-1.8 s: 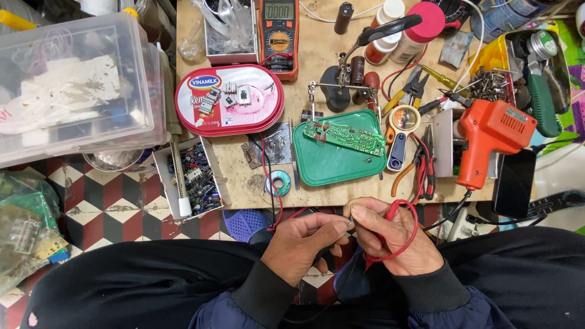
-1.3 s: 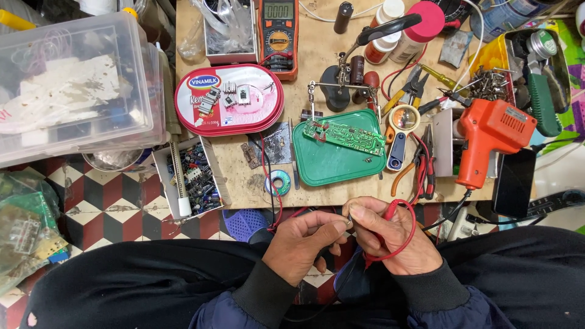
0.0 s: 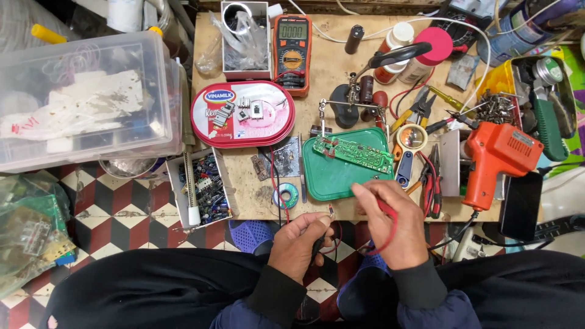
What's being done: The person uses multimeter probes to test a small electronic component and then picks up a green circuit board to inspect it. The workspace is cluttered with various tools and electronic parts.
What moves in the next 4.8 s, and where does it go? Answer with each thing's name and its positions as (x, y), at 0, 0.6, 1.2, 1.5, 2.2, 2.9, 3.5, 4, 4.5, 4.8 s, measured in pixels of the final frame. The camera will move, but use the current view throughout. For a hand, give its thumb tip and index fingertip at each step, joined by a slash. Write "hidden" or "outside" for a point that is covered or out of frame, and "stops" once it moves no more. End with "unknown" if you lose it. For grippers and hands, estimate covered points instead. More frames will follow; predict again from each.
red multimeter probe: (384, 207) (360, 194) (389, 203) (387, 223) stops
right hand: (357, 191)/(358, 202) (350, 197)/(349, 191) (355, 192)/(356, 187) (360, 215)/(358, 215) stops

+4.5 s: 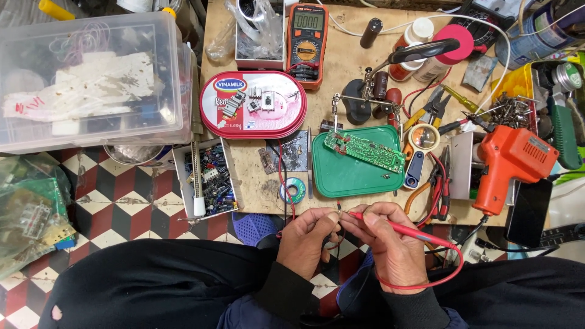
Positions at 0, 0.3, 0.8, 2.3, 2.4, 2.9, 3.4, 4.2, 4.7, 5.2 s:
red multimeter probe: (395, 226) (394, 226) (394, 227) (396, 228) (396, 228) (396, 227) (403, 235) stops
black multimeter probe: (325, 241) (325, 242) (325, 242) (326, 242) (326, 242) (327, 242) (335, 263) stops
small LED with wire legs: (339, 206) (339, 206) (339, 206) (340, 206) (340, 206) (340, 207) (362, 227) (362, 230) stops
left hand: (333, 220)/(338, 213) (333, 221)/(338, 213) (334, 220)/(338, 214) (334, 220)/(338, 213) (333, 220)/(338, 213) (335, 220)/(338, 214) (354, 234)/(365, 241) (354, 235)/(361, 239) stops
right hand: (369, 216)/(368, 216) (370, 217)/(367, 217) (370, 217)/(367, 217) (371, 218)/(368, 219) (370, 218)/(367, 219) (372, 217)/(370, 216) (376, 212)/(352, 220) (367, 219)/(367, 227) (363, 220)/(363, 226) (359, 219)/(361, 226)

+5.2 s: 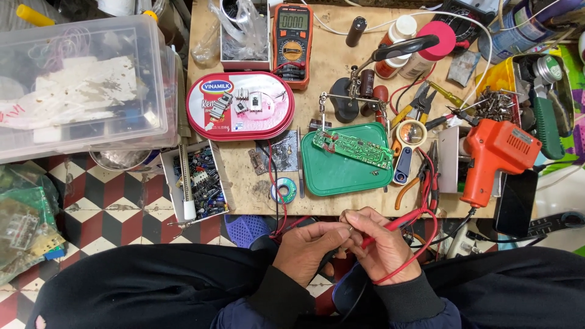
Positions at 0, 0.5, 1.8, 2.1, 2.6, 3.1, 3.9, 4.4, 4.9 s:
red multimeter probe: (391, 226) (390, 226) (387, 224) (386, 224) (390, 226) (406, 231) (387, 233) stops
black multimeter probe: (325, 260) (326, 258) (326, 257) (327, 256) (327, 253) (317, 243) stops
small LED with wire legs: (350, 227) (349, 226) (347, 225) (347, 225) (346, 220) (330, 208) stops
left hand: (345, 232)/(351, 234) (343, 228)/(350, 232) (342, 230)/(347, 235) (343, 231)/(347, 232) (341, 228)/(345, 230) (327, 217)/(331, 215) stops
right hand: (351, 215)/(353, 221) (349, 215)/(345, 219) (347, 212)/(346, 224) (347, 212)/(346, 225) (352, 208)/(341, 219) (406, 202)/(373, 203) (362, 218)/(354, 219) stops

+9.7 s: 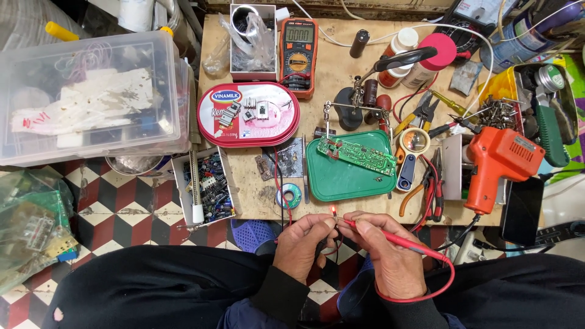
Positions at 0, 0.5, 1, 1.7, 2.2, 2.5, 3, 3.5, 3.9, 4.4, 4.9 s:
red multimeter probe: (388, 236) (387, 236) (391, 237) (388, 238) (385, 237) (388, 236) (388, 237) (387, 237) (367, 248) (373, 242) (407, 243)
black multimeter probe: (321, 246) (321, 246) (322, 246) (322, 247) (321, 246) hidden hidden hidden (317, 232) (335, 250) hidden
small LED with wire legs: (333, 210) (333, 212) (336, 213) (334, 213) (331, 210) (322, 189) stops
left hand: (330, 223)/(334, 220) (330, 223)/(334, 221) (331, 223)/(335, 221) (332, 224)/(333, 221) (330, 224)/(331, 218) (321, 196)/(323, 195) (311, 195)/(314, 197) (315, 195)/(314, 199) (311, 212)/(312, 210) (337, 234)/(339, 227) (344, 241)/(344, 232)
right hand: (361, 222)/(355, 222) (361, 224)/(355, 223) (364, 225)/(357, 225) (361, 224)/(355, 224) (359, 224)/(353, 224) (364, 219)/(356, 221) (362, 218)/(352, 221) (363, 220)/(353, 221) (338, 227)/(328, 230) (348, 224)/(349, 206) (381, 237)/(370, 208)

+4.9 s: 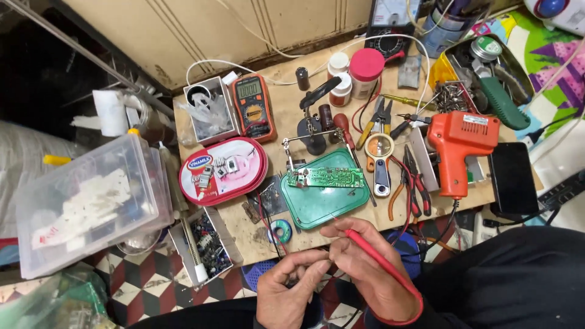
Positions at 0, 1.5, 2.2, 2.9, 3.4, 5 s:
red multimeter probe: (373, 253) (361, 291) (359, 304) (370, 311) (355, 316) hidden
black multimeter probe: hidden (322, 309) (318, 321) (325, 310) hidden hidden
left hand: (327, 264)/(326, 255) (328, 268)/(336, 253) (316, 277)/(327, 270) (328, 259)/(344, 266) (322, 254)/(339, 260) outside
right hand: (344, 255)/(335, 228) (336, 286)/(336, 277) (345, 322)/(334, 277) (344, 316)/(344, 310) (338, 315)/(337, 312) unknown

